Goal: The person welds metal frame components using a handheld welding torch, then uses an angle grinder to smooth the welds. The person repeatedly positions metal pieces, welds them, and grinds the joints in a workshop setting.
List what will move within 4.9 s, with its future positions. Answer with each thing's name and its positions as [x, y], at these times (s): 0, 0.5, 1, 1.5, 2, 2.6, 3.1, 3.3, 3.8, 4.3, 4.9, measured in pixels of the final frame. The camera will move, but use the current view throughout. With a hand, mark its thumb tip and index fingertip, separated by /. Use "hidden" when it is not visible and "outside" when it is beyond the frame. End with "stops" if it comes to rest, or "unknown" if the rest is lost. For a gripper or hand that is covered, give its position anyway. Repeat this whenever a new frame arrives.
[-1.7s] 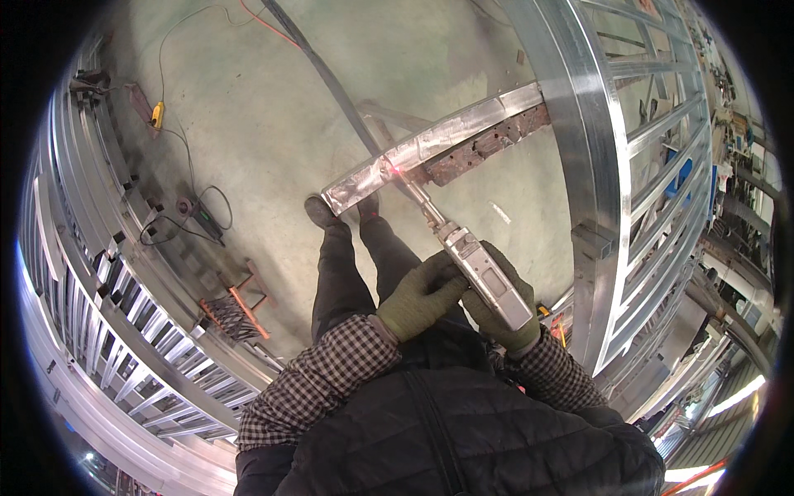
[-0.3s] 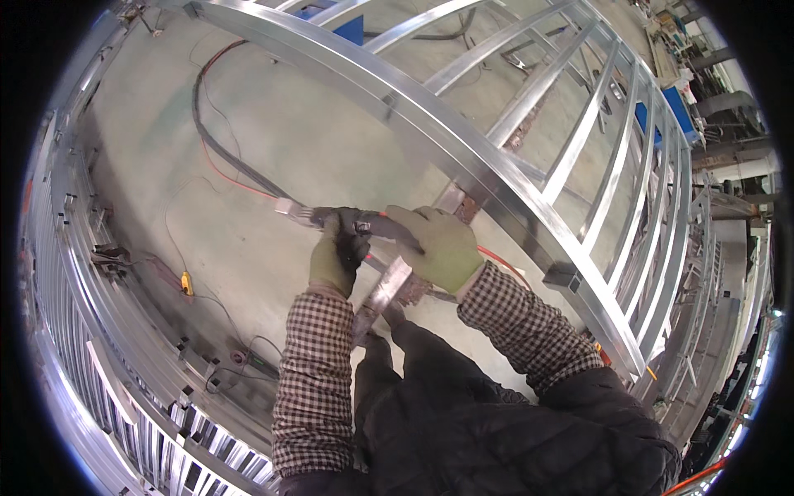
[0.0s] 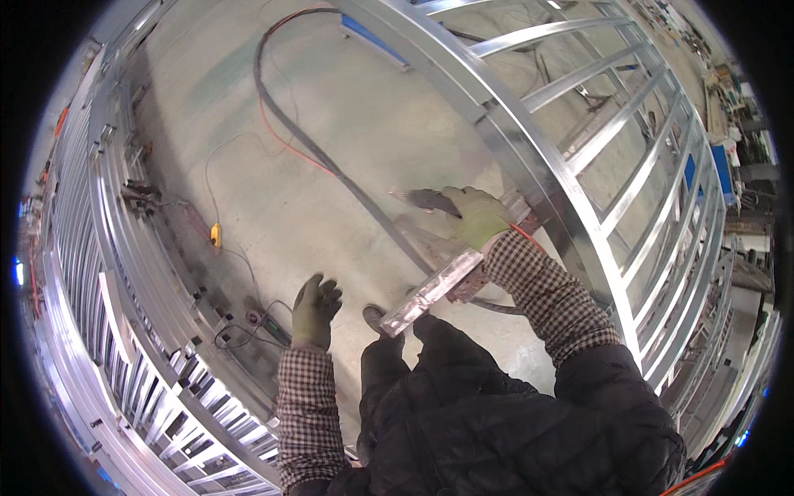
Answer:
handheld welding torch with black hose: [431, 201] [442, 218] [438, 225] stops
left hand: [316, 280]/[323, 276] [300, 373]/[307, 372] [270, 371]/[275, 368] [220, 329]/[230, 332] [177, 240]/[186, 245] [155, 130]/[161, 134] [148, 152]/[155, 161] [154, 162]/[161, 170] [152, 166]/[163, 172] [216, 130]/[230, 127] [244, 177]/[256, 171]
right hand: [449, 216]/[448, 194] [458, 220]/[458, 206] [369, 278]/[375, 258] [332, 181]/[343, 185] [236, 136]/[247, 139] [264, 116]/[270, 118] [217, 49]/[225, 52] [217, 57]/[225, 59] [182, 60]/[190, 59] [137, 131]/[143, 132] [154, 197]/[160, 195]

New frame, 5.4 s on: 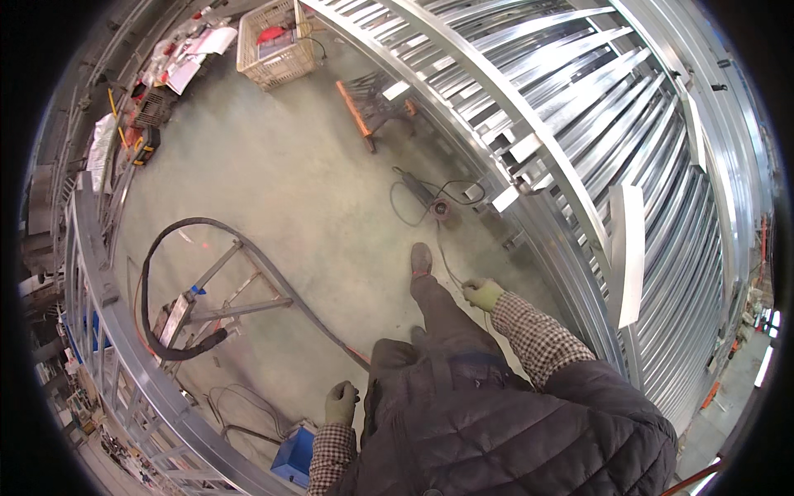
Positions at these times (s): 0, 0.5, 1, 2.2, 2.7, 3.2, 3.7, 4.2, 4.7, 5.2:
angle grinder with green label: [421, 192] [421, 192] [421, 192] [434, 193] [393, 192] [283, 218] [120, 235] [278, 228] [264, 206] [215, 191]
left hand: [349, 384]/[352, 383] [356, 336]/[358, 336] [383, 299]/[378, 294] [449, 298]/[444, 300] [349, 234]/[376, 249] [244, 202]/[263, 203] [96, 247]/[103, 212] [235, 215]/[246, 213] [212, 181]/[223, 184] [161, 185]/[172, 181]
right hand: [466, 291]/[467, 288] [484, 204]/[495, 206] [442, 231]/[441, 229] [441, 209]/[434, 216] [367, 189]/[363, 201] [314, 321]/[299, 300] [326, 191]/[328, 180] [269, 130]/[273, 135] [246, 127]/[251, 135] [173, 148]/[179, 154]

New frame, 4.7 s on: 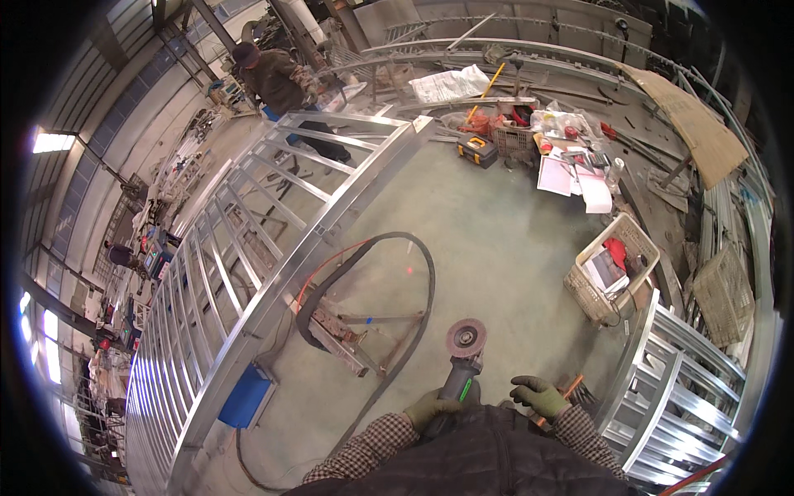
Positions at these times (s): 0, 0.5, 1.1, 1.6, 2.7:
angle grinder with green label: [459, 378] [459, 305] [469, 228] [437, 192] [396, 162]
left hand: [462, 405]/[463, 399] [450, 319]/[457, 315] [456, 207]/[475, 220] [436, 176]/[434, 186] [394, 134]/[393, 144]
right hand: [517, 389]/[513, 383] [487, 307]/[484, 304] [468, 179]/[445, 188] [425, 149]/[422, 156] [382, 131]/[385, 141]

